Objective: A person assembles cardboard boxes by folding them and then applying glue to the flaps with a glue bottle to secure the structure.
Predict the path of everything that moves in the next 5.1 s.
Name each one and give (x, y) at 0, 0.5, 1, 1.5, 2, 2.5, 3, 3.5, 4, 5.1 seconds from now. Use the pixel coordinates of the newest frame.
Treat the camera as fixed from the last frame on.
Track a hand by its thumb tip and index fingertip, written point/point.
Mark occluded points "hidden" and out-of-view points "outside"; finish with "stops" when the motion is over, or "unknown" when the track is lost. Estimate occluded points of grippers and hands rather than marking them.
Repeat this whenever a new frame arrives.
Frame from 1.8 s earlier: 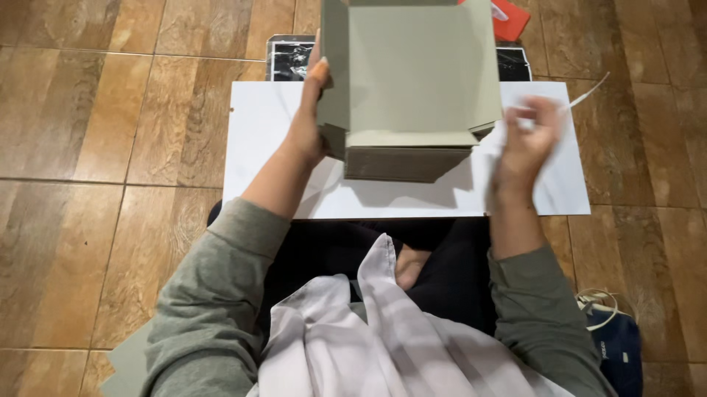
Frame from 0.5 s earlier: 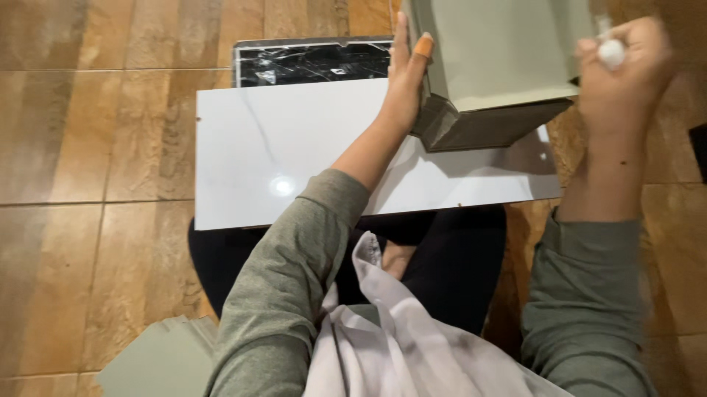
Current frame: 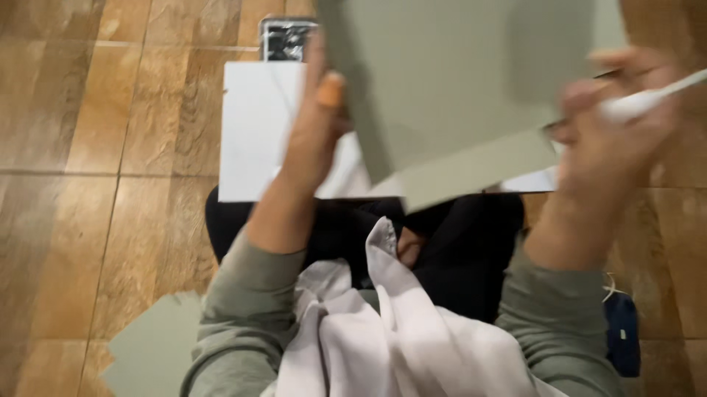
stack of grey cardboard box blanks: (513, 61) (479, 78) stops
grey cardboard box with folding flaps: (464, 77) (321, 145) stops
white glue bottle with long nozzle: (632, 106) (392, 164) (347, 73) (335, 74) (335, 75) (332, 79) (333, 79) (331, 80) (329, 79) (339, 69)
left hand: (331, 75)/(330, 25) (278, 136)/(254, 100) (264, 121)/(256, 91) (265, 119)/(261, 90) (269, 117)/(269, 89) (268, 116)/(268, 88) (267, 115)/(269, 87) (264, 111)/(264, 97) (269, 109)/(268, 91) (267, 106)/(259, 88)
right hand: (594, 90)/(607, 71) (377, 164)/(386, 142) (333, 68)/(322, 63) (328, 77)/(308, 77) (330, 76)/(309, 76) (328, 76)/(307, 77) (323, 78)/(310, 79) (330, 81)/(306, 82) (314, 75)/(311, 79) (312, 66)/(307, 67)

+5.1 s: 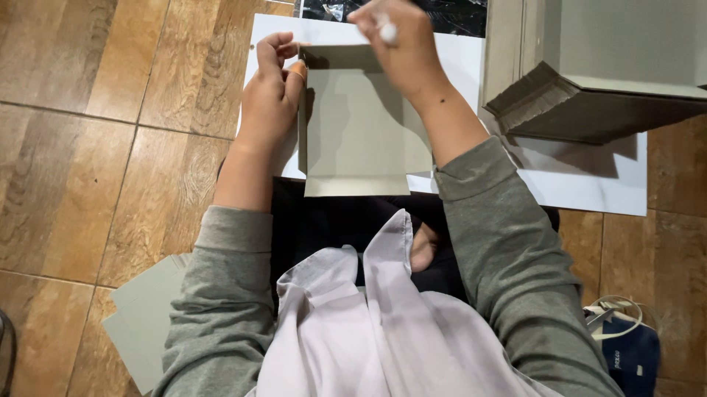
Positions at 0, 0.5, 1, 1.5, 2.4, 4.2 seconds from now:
white glue bottle with long nozzle: (387, 32) (375, 52) (372, 49) (371, 50) (372, 51) (365, 46)
left hand: (297, 67)/(292, 44) (305, 73)/(313, 65) (307, 75)/(317, 59) (307, 76)/(318, 58) (309, 75)/(311, 63) (308, 74)/(311, 47)
right hand: (355, 24)/(349, 26) (381, 54)/(345, 42) (379, 54)/(345, 43) (380, 54)/(344, 44) (381, 56)/(344, 45) (368, 47)/(358, 38)

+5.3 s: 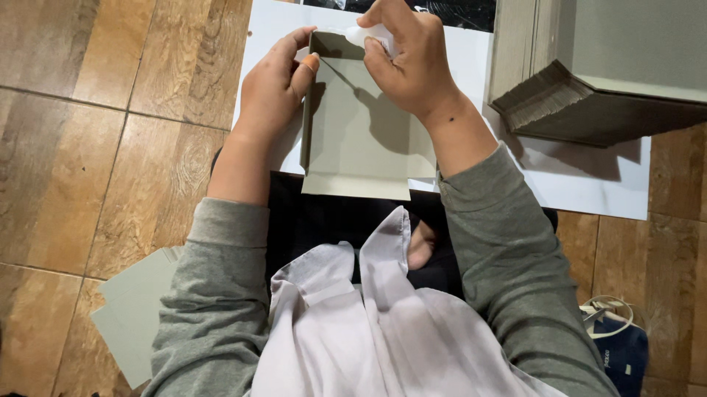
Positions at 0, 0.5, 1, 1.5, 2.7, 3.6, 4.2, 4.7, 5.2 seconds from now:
grey cardboard box with folding flaps: (359, 116) (360, 118) (360, 117) (367, 110) (358, 98) stops
white glue bottle with long nozzle: (370, 37) (366, 46) (372, 41) (404, 66) (366, 17) (357, 30) (355, 31) (354, 34) (373, 13)
left hand: (310, 61)/(314, 33) (311, 62)/(316, 32) (312, 62)/(315, 32) (306, 67)/(295, 41) (289, 48)/(294, 36) (291, 49)/(297, 35) (291, 49)/(298, 38) (293, 46)/(299, 24) (293, 47)/(300, 28)
right hand: (373, 41)/(366, 27) (368, 52)/(362, 38) (376, 46)/(369, 33) (394, 81)/(407, 66) (350, 23)/(372, 21) (340, 38)/(360, 34) (339, 42)/(360, 36) (338, 43)/(358, 36) (373, 17)/outside

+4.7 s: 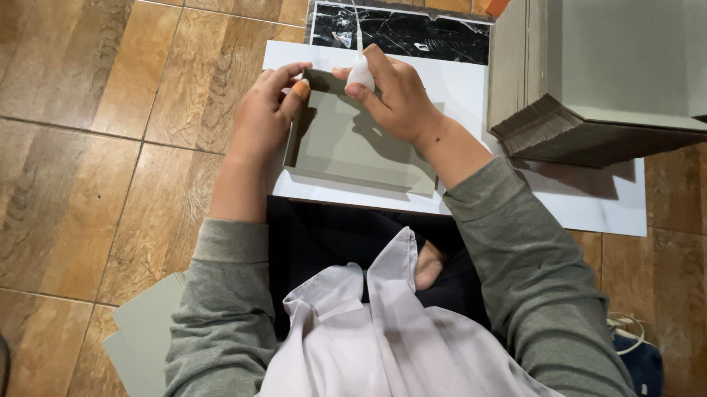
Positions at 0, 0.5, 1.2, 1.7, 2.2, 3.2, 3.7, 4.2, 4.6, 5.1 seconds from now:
grey cardboard box with folding flaps: (360, 132) (364, 134) (362, 134) (361, 133) (361, 133) (354, 119) (362, 134) (364, 128) (365, 130) (364, 133)
white glue bottle with long nozzle: (360, 75) (378, 58) (365, 83) (361, 82) (354, 92) (400, 49) (372, 101) (379, 36) (378, 46) (366, 62)
left hand: (304, 85)/(309, 65) (304, 86)/(310, 68) (305, 85)/(311, 67) (305, 85)/(310, 67) (304, 85)/(312, 69) (289, 91)/(286, 83) (307, 187)/(292, 176) (303, 131)/(306, 130) (312, 95)/(316, 71) (312, 93)/(317, 70)
right hand: (346, 84)/(363, 76) (378, 62)/(373, 32) (364, 84)/(357, 75) (359, 85)/(352, 75) (352, 91)/(346, 86) (381, 67)/(389, 43) (367, 116)/(387, 104) (366, 51)/(386, 43) (360, 58)/(386, 55) (355, 75)/(368, 62)

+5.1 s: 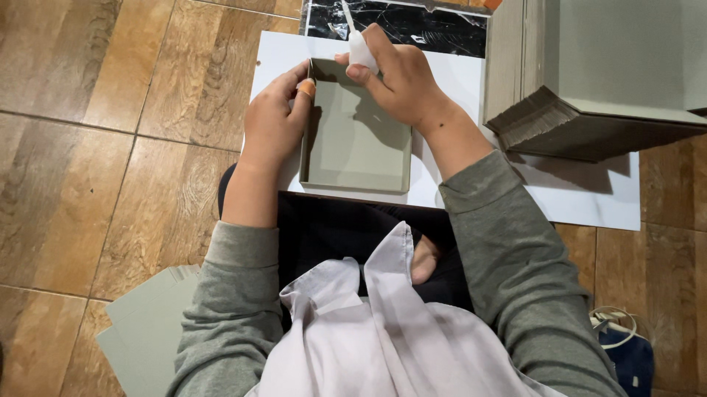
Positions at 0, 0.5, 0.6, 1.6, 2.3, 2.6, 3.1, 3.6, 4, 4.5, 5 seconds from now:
white glue bottle with long nozzle: (360, 53) (358, 56) (358, 57) (353, 62) (352, 64) (355, 57) (383, 66) (367, 79) (364, 78) (355, 87) (388, 63)
left hand: (305, 85)/(310, 61) (306, 85)/(312, 62) (314, 90)/(312, 67) (310, 89)/(309, 94) (311, 89)/(302, 90) stops
right hand: (348, 66)/(362, 53) (343, 69)/(364, 58) (344, 70)/(364, 59) (342, 75)/(362, 62) (341, 77)/(362, 66) (345, 72)/(361, 59) (385, 69)/(378, 56) (370, 84)/(360, 72) (367, 84)/(356, 73) (362, 94)/(352, 82) (378, 69)/(373, 57)

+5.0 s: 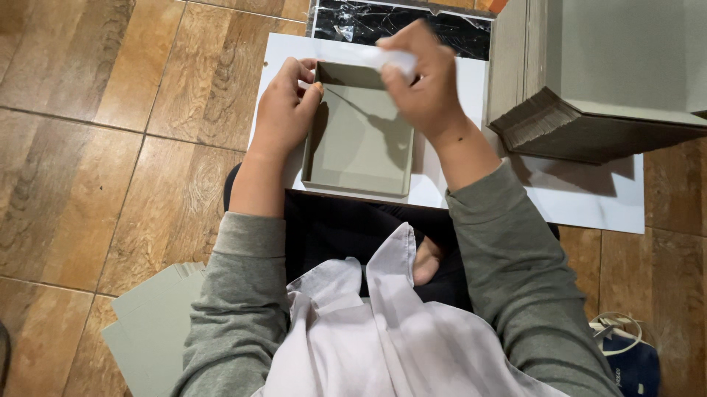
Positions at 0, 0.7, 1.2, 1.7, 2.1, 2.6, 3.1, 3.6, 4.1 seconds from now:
grey cardboard box with folding flaps: (360, 129) (358, 119) (382, 126) stops
white glue bottle with long nozzle: (393, 61) (369, 66) (366, 68) (365, 61) (363, 60) (363, 61) (362, 62) (360, 64) (363, 58)
left hand: (316, 87)/(308, 86) (295, 103)/(282, 110) (324, 169)/(299, 151) (330, 94)/(333, 71) (325, 92)/(336, 70) (325, 92)/(334, 71) (325, 89)/(329, 77) (325, 84)/(326, 67) (328, 84)/(332, 74)
right hand: (383, 67)/(378, 55) (367, 83)/(384, 70) (362, 80)/(379, 77) (358, 73)/(371, 68) stops

